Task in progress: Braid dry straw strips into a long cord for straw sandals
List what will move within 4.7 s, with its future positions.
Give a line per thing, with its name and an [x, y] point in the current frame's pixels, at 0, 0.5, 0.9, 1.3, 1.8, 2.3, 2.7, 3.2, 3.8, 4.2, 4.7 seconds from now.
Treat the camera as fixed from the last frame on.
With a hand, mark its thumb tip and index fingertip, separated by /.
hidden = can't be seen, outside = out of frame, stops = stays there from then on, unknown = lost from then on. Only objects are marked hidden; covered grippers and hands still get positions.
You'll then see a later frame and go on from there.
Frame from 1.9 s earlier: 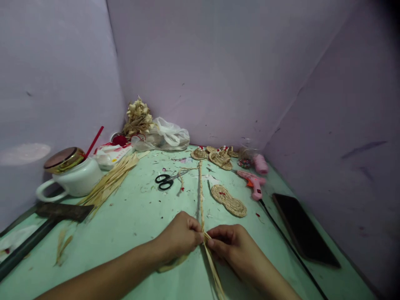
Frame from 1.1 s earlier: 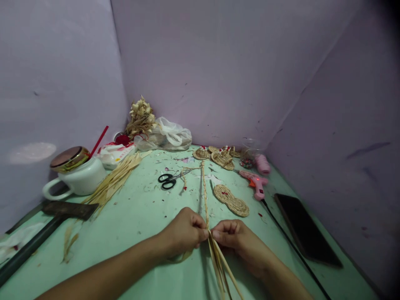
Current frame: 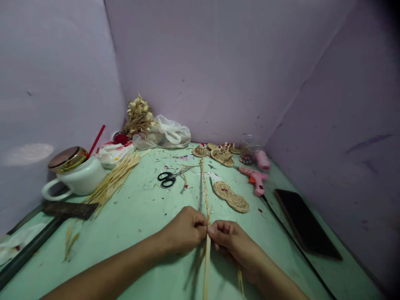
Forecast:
left hand: [208, 232]/[203, 242] [216, 229]/[205, 234] [211, 232]/[203, 236] [210, 231]/[202, 235] [201, 235]/[199, 243] [211, 277]/[214, 269] [207, 227]/[207, 222] [215, 238]/[214, 241] [210, 239]/[209, 243] [207, 240]/[208, 245] [216, 241]/[210, 244]
right hand: [205, 226]/[214, 240] [207, 224]/[218, 237] [208, 227]/[212, 236] [207, 226]/[215, 234] [206, 231]/[213, 235] [201, 232]/[208, 239] [206, 235]/[211, 233] [210, 238]/[213, 233] [214, 239]/[216, 245] [212, 265]/[204, 259] [213, 229]/[213, 231]

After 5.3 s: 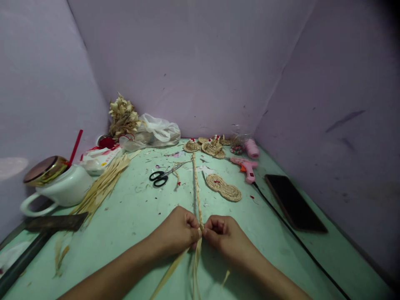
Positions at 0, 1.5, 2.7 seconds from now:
left hand: [199, 236]/[197, 241] [198, 239]/[198, 245] [201, 239]/[191, 247]
right hand: [202, 233]/[207, 237] [206, 237]/[203, 241] [209, 259]/[202, 253]

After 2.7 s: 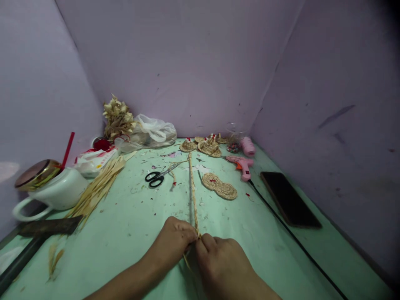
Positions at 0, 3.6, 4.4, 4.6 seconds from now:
braided straw cord: [194, 203] [182, 182] [183, 168] [184, 166]
left hand: [195, 238]/[185, 247] [169, 143]/[168, 145] [158, 157]/[159, 158] [161, 159]/[162, 160]

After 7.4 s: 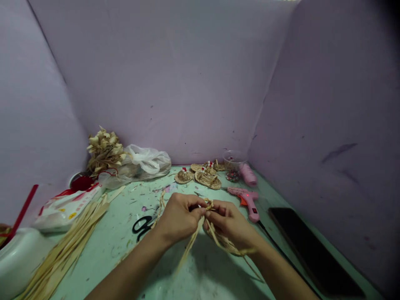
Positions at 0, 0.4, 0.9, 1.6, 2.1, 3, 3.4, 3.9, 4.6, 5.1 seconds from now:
braided straw cord: [205, 208] [206, 209] [204, 215] [204, 207] [207, 203] [208, 203] [205, 205] [204, 207] [196, 230] [204, 224]
left hand: [204, 209]/[211, 211] [205, 209]/[209, 213] [200, 209]/[204, 215] [203, 202]/[195, 212] [203, 209]/[205, 206] [198, 206]/[204, 208] [197, 211]/[200, 215] [200, 213]/[200, 216] [179, 193]/[180, 195] [186, 184]/[186, 187]
right hand: [200, 212]/[203, 218] [206, 207]/[208, 215] [209, 220]/[209, 232] [203, 209]/[207, 220] [200, 215]/[209, 225] [202, 213]/[204, 213] [200, 213]/[202, 215] [204, 209]/[207, 215] [186, 193]/[184, 193] [188, 186]/[188, 188]

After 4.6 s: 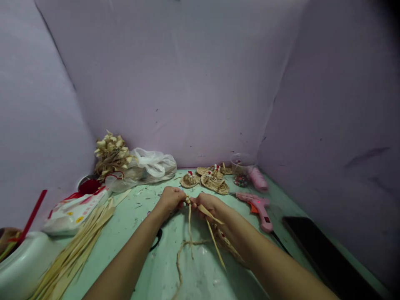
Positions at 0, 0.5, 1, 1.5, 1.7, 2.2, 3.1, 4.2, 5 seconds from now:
braided straw cord: [203, 238] [211, 231] [204, 244] [207, 241] [207, 243] [208, 240] [207, 240] [205, 242] [207, 239]
left hand: [185, 197]/[186, 200] [192, 188]/[192, 191] [189, 192]/[192, 190] [189, 192]/[192, 191] [189, 192]/[192, 191] [197, 202]/[194, 210] [196, 206]/[191, 205] [191, 206]/[190, 209] [191, 199]/[194, 199]
right hand: [192, 198]/[191, 198] [194, 190]/[195, 192] [196, 195]/[194, 199] [197, 202]/[198, 208] [196, 205]/[197, 211] [193, 203]/[195, 206] [197, 210]/[197, 208] [195, 206]/[197, 208] [198, 206]/[198, 200]

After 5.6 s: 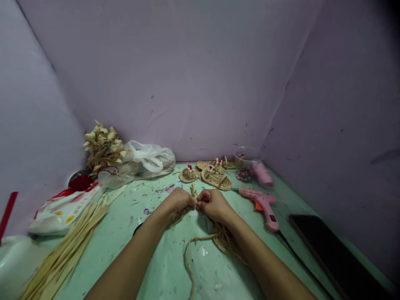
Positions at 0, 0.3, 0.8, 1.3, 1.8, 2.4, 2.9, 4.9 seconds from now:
braided straw cord: [208, 238] [202, 239] [203, 242] [203, 243] [204, 245] [204, 245] [202, 245] [203, 213]
left hand: [194, 205]/[194, 206] [194, 206]/[192, 205] [193, 207]/[190, 207] [192, 204]/[190, 205] [190, 210]/[190, 214] [192, 198]/[194, 203] [193, 208]/[192, 209] [193, 212]/[193, 211]
right hand: [200, 206]/[196, 205] [201, 206]/[200, 208] [196, 219]/[190, 220] [196, 203]/[192, 205] [196, 208]/[194, 209] [195, 206]/[194, 203] [199, 208]/[196, 209] [105, 212]/[102, 213]

